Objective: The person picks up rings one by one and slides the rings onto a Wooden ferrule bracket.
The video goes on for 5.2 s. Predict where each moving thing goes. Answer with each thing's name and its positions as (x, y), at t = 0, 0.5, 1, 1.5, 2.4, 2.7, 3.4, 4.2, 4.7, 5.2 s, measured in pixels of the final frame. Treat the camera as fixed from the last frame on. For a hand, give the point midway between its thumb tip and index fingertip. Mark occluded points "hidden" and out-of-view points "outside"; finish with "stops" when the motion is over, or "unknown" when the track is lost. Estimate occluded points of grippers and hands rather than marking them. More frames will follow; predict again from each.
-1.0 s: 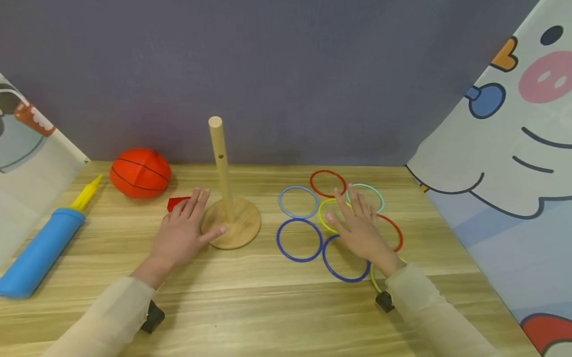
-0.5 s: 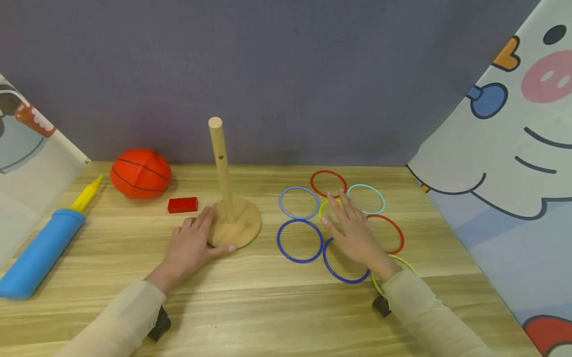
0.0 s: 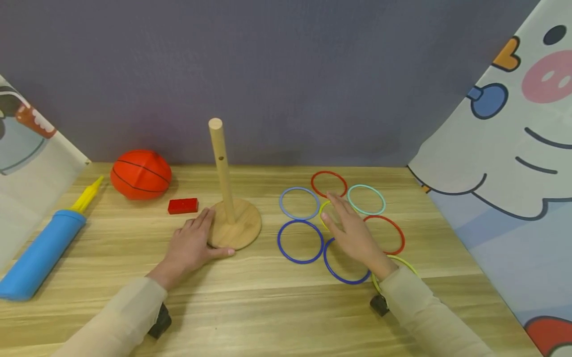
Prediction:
dark blue ring: (300, 241) (300, 241) (300, 241) (301, 241) (300, 245) (302, 242) (292, 209) (245, 152) (235, 141) (238, 175)
right hand: (328, 204) (322, 213) (312, 225) (312, 229) (311, 230) (313, 223) (302, 184) (260, 117) (251, 113) (252, 153)

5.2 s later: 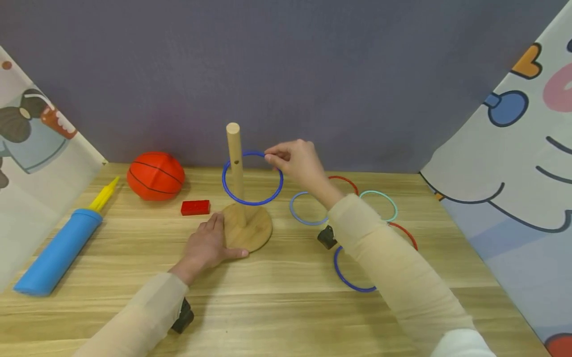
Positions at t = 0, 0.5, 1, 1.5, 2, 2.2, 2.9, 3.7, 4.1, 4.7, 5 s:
dark blue ring: (252, 178) (250, 210) (249, 218) (245, 221) stops
right hand: (266, 157) (262, 190) (261, 200) (257, 203) (257, 207) (258, 207) (288, 203) (350, 216) (363, 227) (367, 243) (368, 248)

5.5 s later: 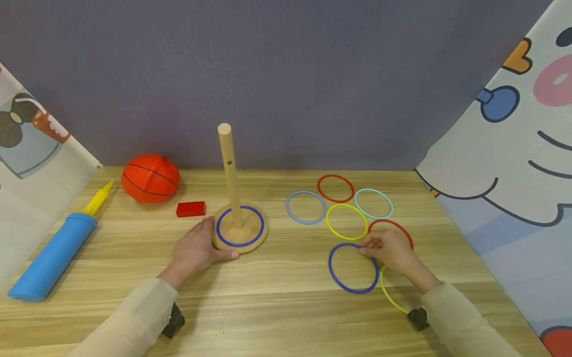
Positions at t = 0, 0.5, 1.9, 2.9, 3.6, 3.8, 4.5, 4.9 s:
dark blue ring: (353, 268) (350, 268) (300, 209) (232, 146) (238, 190) (238, 202) (240, 220) (240, 224)
right hand: (364, 252) (360, 249) (313, 181) (249, 119) (250, 168) (250, 182) (252, 204) (251, 207)

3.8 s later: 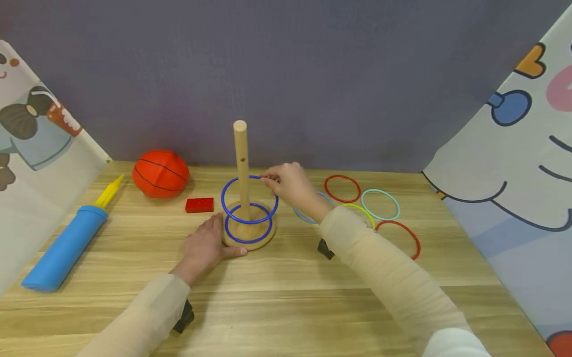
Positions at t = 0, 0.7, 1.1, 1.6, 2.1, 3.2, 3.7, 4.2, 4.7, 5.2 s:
dark blue ring: (249, 199) (249, 217) (249, 221) stops
right hand: (261, 179) (261, 202) (259, 204) (259, 208) (274, 203) (355, 214) (394, 230) (420, 250) (431, 270) (424, 273)

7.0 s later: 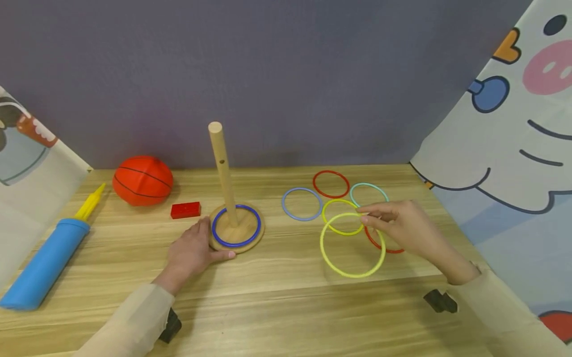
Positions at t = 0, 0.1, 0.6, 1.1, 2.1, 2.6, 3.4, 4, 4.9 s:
large pale yellow ring: (353, 245) (346, 241) (312, 216) (270, 183) (226, 150) (231, 184) (235, 219) (234, 223) (235, 225)
right hand: (363, 219) (358, 214) (322, 187) (278, 150) (238, 124) (241, 160) (245, 201) (243, 204) (246, 208)

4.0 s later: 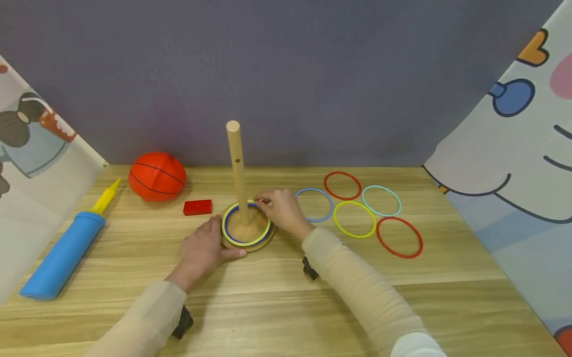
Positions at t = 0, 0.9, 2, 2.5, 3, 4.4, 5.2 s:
right hand: (255, 203) (258, 208) (264, 205) (287, 203) (320, 206) (407, 214) (412, 225)

